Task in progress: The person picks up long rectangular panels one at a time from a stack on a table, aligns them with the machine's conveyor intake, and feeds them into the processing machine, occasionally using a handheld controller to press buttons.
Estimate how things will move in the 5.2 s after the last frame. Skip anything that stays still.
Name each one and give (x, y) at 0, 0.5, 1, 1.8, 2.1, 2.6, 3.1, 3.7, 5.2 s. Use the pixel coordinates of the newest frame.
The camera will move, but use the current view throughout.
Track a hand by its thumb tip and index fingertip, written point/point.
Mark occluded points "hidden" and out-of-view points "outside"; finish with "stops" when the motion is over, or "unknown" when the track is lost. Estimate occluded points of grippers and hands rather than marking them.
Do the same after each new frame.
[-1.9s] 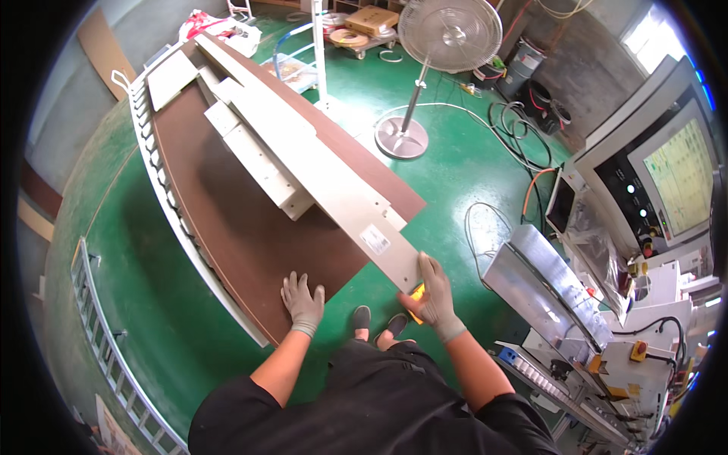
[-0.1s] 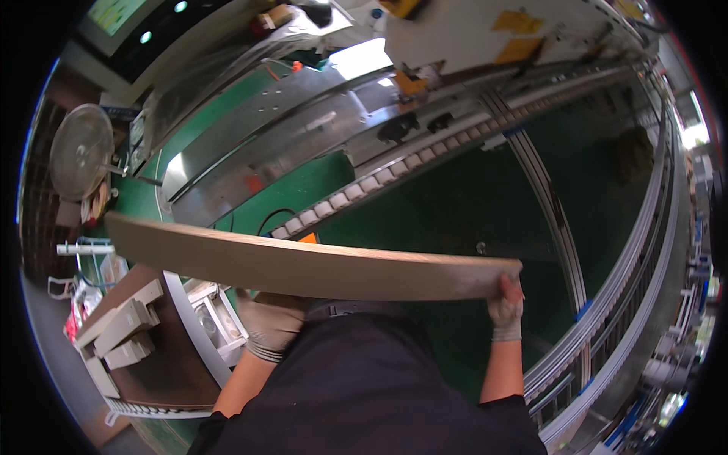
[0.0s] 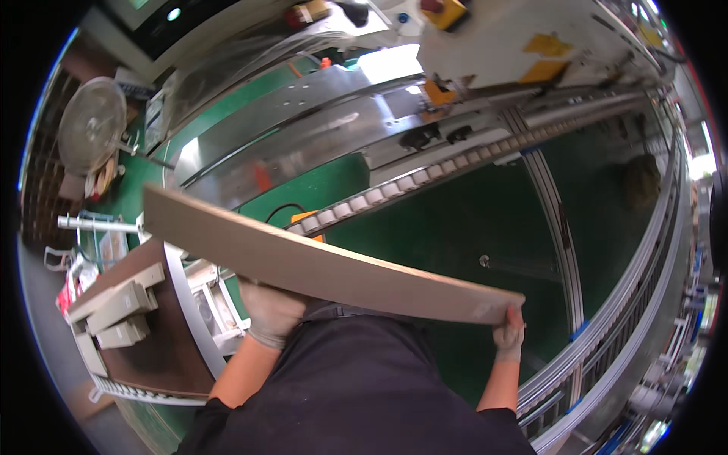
long beige panel: (324, 273) (364, 256) (355, 231) (355, 183) (404, 169) (478, 151) (570, 148) (548, 100) hidden
left hand: (238, 255)/(279, 237) (289, 179)/(308, 181) (326, 176)/(330, 188) (342, 172)/(355, 192) (374, 157)/(384, 172) (435, 131)/(443, 147) (478, 116)/(482, 126) (286, 214)/(285, 215) (166, 297)/(177, 299)
right hand: (511, 308)/(510, 295) (496, 364)/(482, 358) (473, 374)/(462, 385) (443, 323)/(448, 342) (476, 317)/(475, 325) (519, 283)/(516, 292) (552, 221)/(558, 225) (359, 188)/(364, 186) (251, 238)/(251, 231)

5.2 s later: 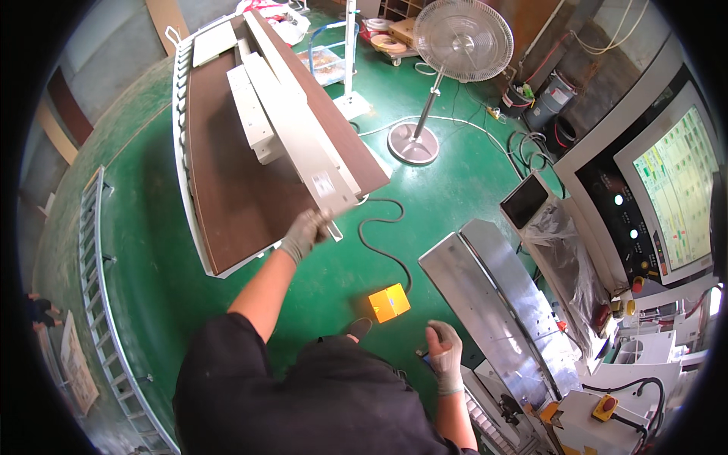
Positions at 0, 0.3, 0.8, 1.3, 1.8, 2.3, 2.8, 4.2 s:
long beige panel: (293, 131) (325, 205) (433, 307) (480, 418) (507, 426) (513, 454) outside hidden
long beige panel: hidden hidden (288, 121) (288, 121) (288, 121) (288, 121) hidden (316, 170)
left hand: (326, 211)/(326, 224) (389, 334)/(394, 325) (392, 239)/(401, 247) (484, 393)/(473, 396) (501, 390)/(488, 397) (512, 416)/(505, 420) (519, 434)/(515, 431) (387, 280)/(393, 284)
right hand: (428, 329)/(431, 323) (401, 302)/(409, 289) (464, 430)/(461, 438) outside outside outside outside (425, 296)/(418, 289)

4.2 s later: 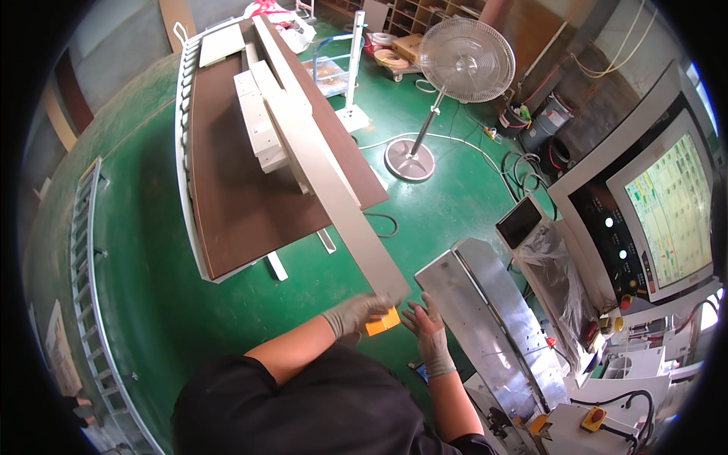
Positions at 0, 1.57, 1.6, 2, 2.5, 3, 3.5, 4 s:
long beige panel: (324, 182) (514, 431) (514, 432) (525, 451) outside outside stops
left hand: (385, 293)/(390, 297) (490, 402)/(482, 408) (491, 403)/(483, 409) (509, 423)/(498, 430) (528, 443)/(520, 449) (474, 420)/(466, 412) (318, 220)/(327, 225) (323, 193)/(332, 200)
right hand: (421, 310)/(414, 303) outside outside outside outside (480, 435)/(490, 430) (463, 406)/(464, 409) (448, 375)/(445, 378)

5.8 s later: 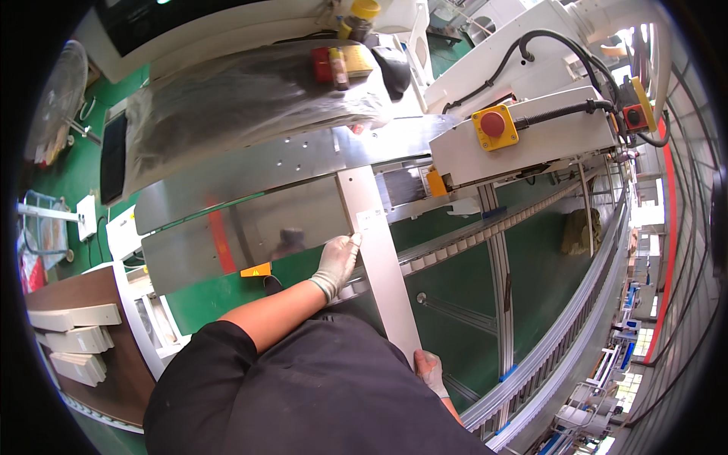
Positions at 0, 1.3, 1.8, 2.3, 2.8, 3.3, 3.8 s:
long beige panel: (383, 271) (545, 254) (545, 254) hidden hidden hidden hidden
long beige panel: (75, 339) (75, 339) (75, 339) (72, 348) (78, 345) (115, 360) (158, 375)
left hand: (361, 236)/(350, 253) (451, 216)/(442, 213) (156, 310)/(160, 305) (100, 340)/(109, 338) (107, 346)/(112, 346) (204, 336)/(206, 323) (138, 360)/(140, 338)
right hand: (416, 351)/(415, 363) (480, 228)/(489, 220) (348, 269)/(349, 263) (307, 286)/(317, 281) (287, 280)/(296, 277) (214, 316)/(209, 298) (248, 315)/(239, 292)

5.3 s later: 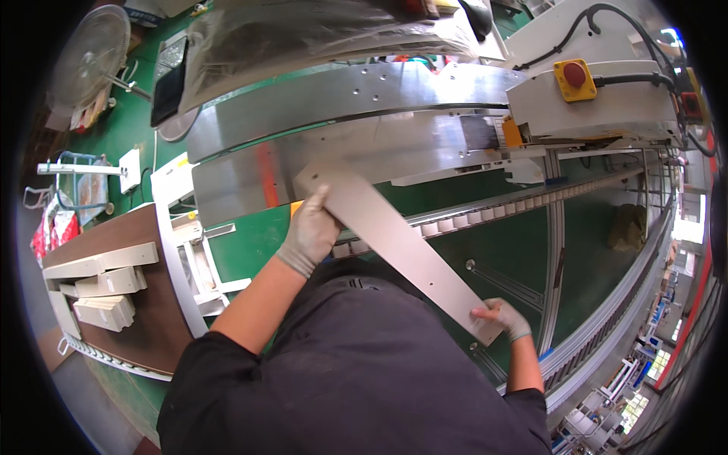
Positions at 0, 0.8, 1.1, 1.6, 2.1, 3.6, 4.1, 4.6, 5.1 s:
long beige panel: (398, 245) (482, 208) (507, 203) (555, 219) (590, 220) stops
long beige panel: (105, 283) (105, 283) (105, 283) hidden hidden (107, 308) (149, 304) (335, 235) (427, 214)
left hand: (324, 185)/(343, 179) (449, 168)/(447, 190) (484, 169)/(480, 180) (531, 153)/(529, 165) (393, 198)/(389, 206) (185, 271)/(193, 270) (209, 272)/(222, 253) (280, 177)/(299, 166) (407, 179)/(407, 193)
right hand: (473, 312)/(478, 314) (490, 300)/(486, 316) (514, 290)/(507, 305) (546, 261)/(543, 262) (478, 192)/(484, 189) (338, 213)/(346, 221) (294, 240)/(292, 222) (450, 296)/(451, 295) (449, 297)/(442, 306)

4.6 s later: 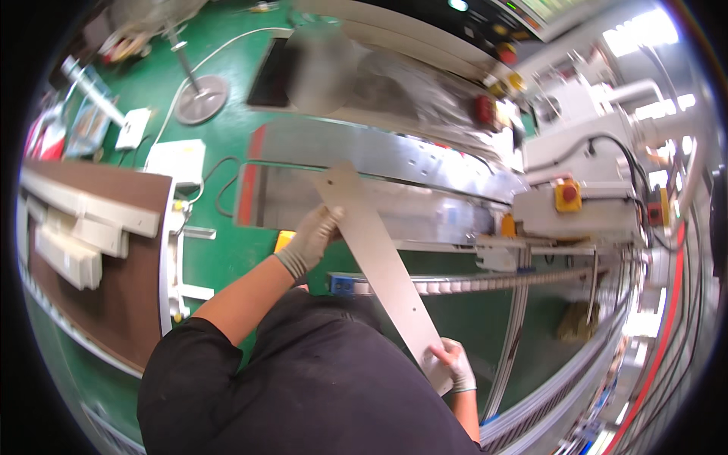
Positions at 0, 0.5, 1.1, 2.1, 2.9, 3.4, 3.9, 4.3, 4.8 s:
long beige panel: (384, 273) (440, 276) (471, 273) (541, 298) hidden hidden hidden hidden hidden
long beige panel: (89, 231) (89, 231) (89, 231) (89, 231) (89, 231) (83, 226) (112, 257) (187, 272) (405, 280)
left hand: (338, 210)/(350, 207) (425, 246)/(417, 257) (457, 253)/(445, 265) (481, 264)/(477, 260) (148, 255)/(157, 252) (123, 246)/(131, 246) (201, 270)/(210, 268) (214, 263)/(229, 248) (345, 227)/(355, 221)
right hand: (434, 348)/(432, 348) (427, 351)/(417, 359) (457, 346)/(447, 355) (508, 277)/(507, 272) (391, 248)/(390, 241) (390, 262)/(395, 254) (306, 263)/(301, 252) (323, 263)/(316, 249) (434, 336)/(433, 342)

